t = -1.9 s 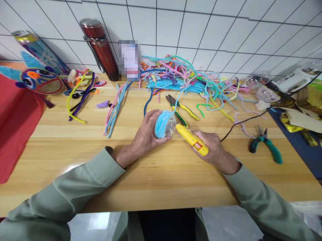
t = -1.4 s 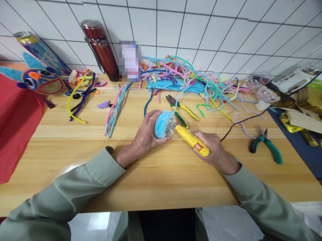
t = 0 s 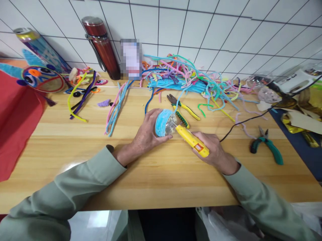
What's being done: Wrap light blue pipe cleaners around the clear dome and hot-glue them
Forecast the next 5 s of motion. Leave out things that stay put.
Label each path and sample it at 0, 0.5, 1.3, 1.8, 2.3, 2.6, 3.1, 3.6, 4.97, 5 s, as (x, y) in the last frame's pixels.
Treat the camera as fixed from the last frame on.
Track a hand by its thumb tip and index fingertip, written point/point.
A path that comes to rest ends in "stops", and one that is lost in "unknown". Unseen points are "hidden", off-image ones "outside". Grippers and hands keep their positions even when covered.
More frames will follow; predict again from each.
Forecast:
yellow hot glue gun: (193, 141) (194, 140) (215, 117) (213, 131) (212, 135) stops
right hand: (192, 142)/(187, 138) (192, 142)/(186, 137) (213, 129)/(211, 115) (224, 135)/(214, 127) (182, 131)/(174, 120) (177, 130)/(172, 124) (176, 130)/(174, 129) (177, 130)/(172, 125) (178, 129)/(174, 129) (178, 129)/(174, 129)

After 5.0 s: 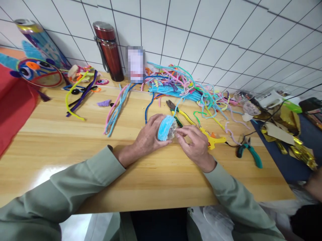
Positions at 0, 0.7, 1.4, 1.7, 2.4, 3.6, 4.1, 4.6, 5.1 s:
right hand: (177, 132)/(174, 132) (179, 131)/(177, 135) (174, 141)/(174, 145) (184, 131)/(184, 132) (182, 130)/(185, 134) (215, 113)/(218, 110) (202, 116)/(204, 119) (195, 122)/(194, 126) (196, 121)/(198, 133)

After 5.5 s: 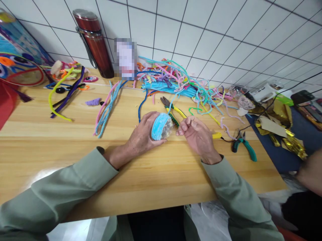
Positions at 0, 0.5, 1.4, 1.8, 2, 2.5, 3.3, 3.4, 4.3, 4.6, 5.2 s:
left hand: (164, 140)/(161, 114) (164, 140)/(161, 113) (169, 142)/(170, 139) (171, 145)/(169, 147) (171, 146)/(169, 151) (169, 145)/(167, 145) (162, 139)/(162, 145) (152, 128)/(152, 136) (167, 139)/(164, 117) (163, 132)/(163, 116) (161, 128)/(161, 118)
right hand: (191, 121)/(189, 126) (190, 123)/(189, 129) (175, 136)/(176, 144) (172, 139)/(173, 146) (172, 142)/(172, 147) (172, 139)/(172, 145) (170, 141)/(172, 150) (175, 138)/(176, 147) (174, 125)/(173, 128) (173, 127)/(172, 124) (165, 136)/(168, 123)

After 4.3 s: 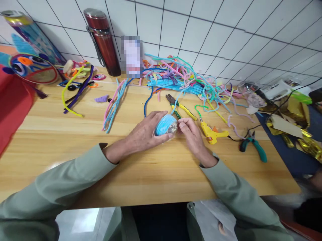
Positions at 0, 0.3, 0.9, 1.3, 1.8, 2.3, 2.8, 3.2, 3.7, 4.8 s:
left hand: (172, 136)/(170, 114) (168, 128)/(168, 113) (167, 124)/(167, 115) (169, 128)/(164, 112) (167, 126)/(167, 113) (166, 127)/(169, 111) (169, 136)/(168, 110) (167, 140)/(168, 111) (166, 137)/(168, 110) (171, 143)/(174, 116)
right hand: (180, 122)/(178, 125) (179, 124)/(177, 121) (171, 132)/(174, 120) (168, 136)/(171, 116) (165, 140)/(174, 113) (166, 138)/(174, 112) (172, 134)/(174, 111) (174, 132)/(174, 112) (175, 130)/(174, 112) (173, 132)/(171, 116)

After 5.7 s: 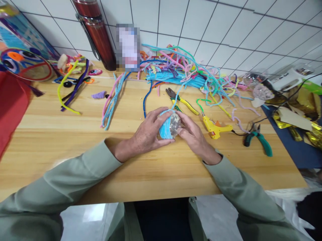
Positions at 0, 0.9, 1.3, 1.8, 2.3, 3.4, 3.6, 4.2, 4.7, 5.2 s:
left hand: (173, 140)/(174, 113) (173, 139)/(173, 112) (173, 140)/(174, 113) (172, 142)/(169, 108) (169, 130)/(168, 111) (173, 133)/(171, 113) (174, 133)/(171, 113) (174, 134)/(171, 113) (171, 129)/(167, 110) (171, 131)/(167, 111)
right hand: (175, 128)/(171, 111) (174, 130)/(172, 112) (175, 129)/(173, 114) (175, 130)/(175, 111) (172, 132)/(172, 114) (175, 135)/(172, 115) (174, 134)/(172, 114) (175, 133)/(171, 114) (181, 128)/(180, 115) (180, 129)/(180, 133)

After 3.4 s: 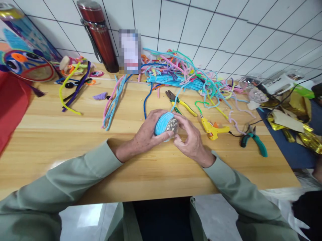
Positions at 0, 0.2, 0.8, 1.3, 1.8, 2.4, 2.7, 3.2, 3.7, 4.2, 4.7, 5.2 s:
left hand: (173, 134)/(171, 114) (173, 134)/(171, 115) (174, 134)/(171, 114) (171, 130)/(167, 111) (171, 131)/(167, 112) (173, 131)/(167, 111) (172, 130)/(167, 112) (170, 128)/(165, 111) (170, 128)/(165, 111) (170, 129)/(165, 111) (168, 128)/(163, 109) (171, 131)/(166, 109)
right hand: (174, 136)/(171, 116) (173, 135)/(171, 116) (174, 133)/(171, 116) (181, 129)/(179, 117) (179, 130)/(179, 133) (179, 129)/(180, 133) (179, 129)/(180, 133) (177, 127)/(178, 128) (179, 127)/(176, 129) (180, 127)/(177, 129) (178, 126)/(178, 128) (178, 129)/(178, 130)

